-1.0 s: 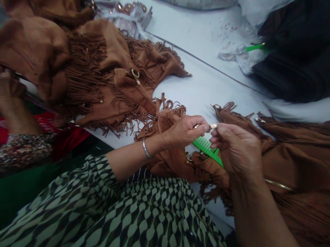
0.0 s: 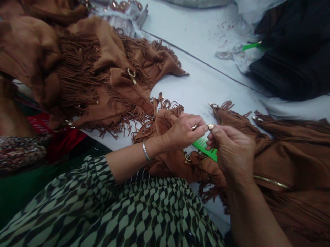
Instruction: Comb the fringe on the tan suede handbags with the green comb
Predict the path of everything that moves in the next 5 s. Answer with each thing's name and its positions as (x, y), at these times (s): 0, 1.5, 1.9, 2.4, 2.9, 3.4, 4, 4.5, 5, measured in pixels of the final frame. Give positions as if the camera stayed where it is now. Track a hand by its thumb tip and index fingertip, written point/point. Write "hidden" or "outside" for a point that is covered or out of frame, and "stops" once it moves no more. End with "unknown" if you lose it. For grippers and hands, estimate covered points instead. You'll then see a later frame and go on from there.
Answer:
small tan suede fringed handbag: (168, 151) (167, 153) (167, 152) (167, 153) (166, 153) (166, 151) (171, 157) (172, 148) (168, 139)
left hand: (208, 126)/(202, 133) (208, 125)/(203, 132) (206, 120)/(202, 128) (206, 132)/(203, 134) (202, 143)/(203, 142) (205, 146)/(202, 145) (211, 135)/(206, 139) (210, 146)/(210, 140) (181, 156)/(186, 153)
right hand: (214, 126)/(210, 128) (210, 133)/(209, 135) (222, 136)/(220, 142) (205, 141)/(211, 134) (214, 147)/(212, 140) (221, 147)/(218, 151) (213, 217)/(212, 215) (218, 226)/(212, 220) (204, 175)/(204, 177)

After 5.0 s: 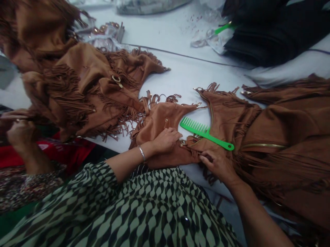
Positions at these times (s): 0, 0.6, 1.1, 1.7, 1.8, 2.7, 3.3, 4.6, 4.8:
right hand: (201, 155)/(202, 157) (187, 145)/(187, 143) (192, 139)/(196, 140) (197, 139)/(197, 140) (198, 137)/(199, 139) (201, 149)/(200, 148) (200, 149)/(202, 152) (197, 151)/(199, 155) (196, 152)/(199, 156)

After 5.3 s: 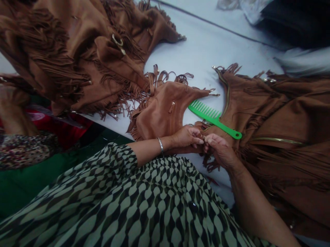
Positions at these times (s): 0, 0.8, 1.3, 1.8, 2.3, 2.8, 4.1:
left hand: (203, 143)/(200, 141) (206, 136)/(200, 140) (206, 137)/(199, 139) (207, 137)/(200, 139) (203, 135)/(199, 138) (204, 136)/(200, 139) (201, 140)/(201, 141)
right hand: (208, 138)/(207, 143) (209, 134)/(204, 132) (204, 134)/(206, 139) (205, 136)/(205, 140) (212, 144)/(211, 150) (211, 172)/(215, 178) (207, 140)/(206, 143)

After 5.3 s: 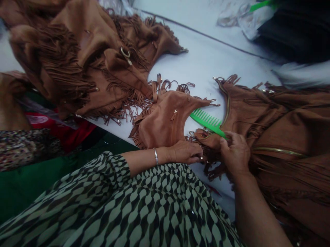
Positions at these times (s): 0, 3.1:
green wide-tooth comb: (212, 126) (220, 150)
small tan suede fringed handbag: (166, 122) (157, 129)
left hand: (200, 160)/(200, 155) (183, 136)/(188, 127)
right hand: (220, 138)/(221, 135) (223, 163)/(217, 169)

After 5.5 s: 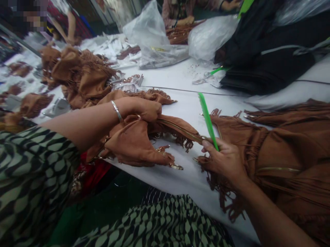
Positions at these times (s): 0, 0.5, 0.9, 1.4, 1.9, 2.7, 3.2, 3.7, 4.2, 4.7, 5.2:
green wide-tooth comb: (208, 122) (191, 159) (189, 170) (178, 150) (185, 136) (180, 150) (189, 127) (187, 152) (195, 132) (194, 136) (220, 153)
small tan suede fringed handbag: (138, 139) (143, 150) (146, 156) (148, 162) (150, 159) stops
large tan suede fringed handbag: (278, 168) (278, 168) (278, 168) (278, 168) (278, 168) (278, 168) (278, 168) (278, 168) (278, 168) (267, 162) (282, 173)
right hand: (204, 142)/(203, 148) (200, 171)/(197, 170) (198, 182)/(197, 178) (187, 157)/(186, 149) (189, 142)/(192, 137) (190, 149)/(187, 143) (194, 131)/(197, 126) (194, 158)/(192, 152) (196, 138)/(202, 132) (199, 141)/(203, 135) (226, 165)/(231, 154)

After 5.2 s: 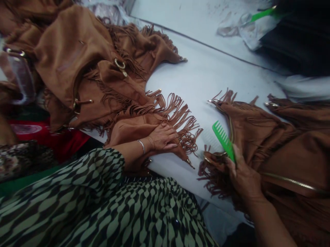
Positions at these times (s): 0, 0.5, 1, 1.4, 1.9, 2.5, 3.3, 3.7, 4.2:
green wide-tooth comb: (225, 143) (182, 138) (187, 132) (192, 133) (199, 116) (227, 86) (203, 107) (211, 94) (175, 106)
large tan suede fringed handbag: (288, 176) (288, 173) (288, 173) (288, 173) (288, 173) (276, 166) (287, 159) stops
right hand: (229, 157)/(237, 146) (185, 152)/(186, 143) (196, 145)/(195, 142) (204, 149)/(202, 145) (211, 127)/(210, 122) (228, 98)/(231, 101) (209, 119)/(211, 113) (221, 98)/(219, 97) (182, 117)/(182, 107)

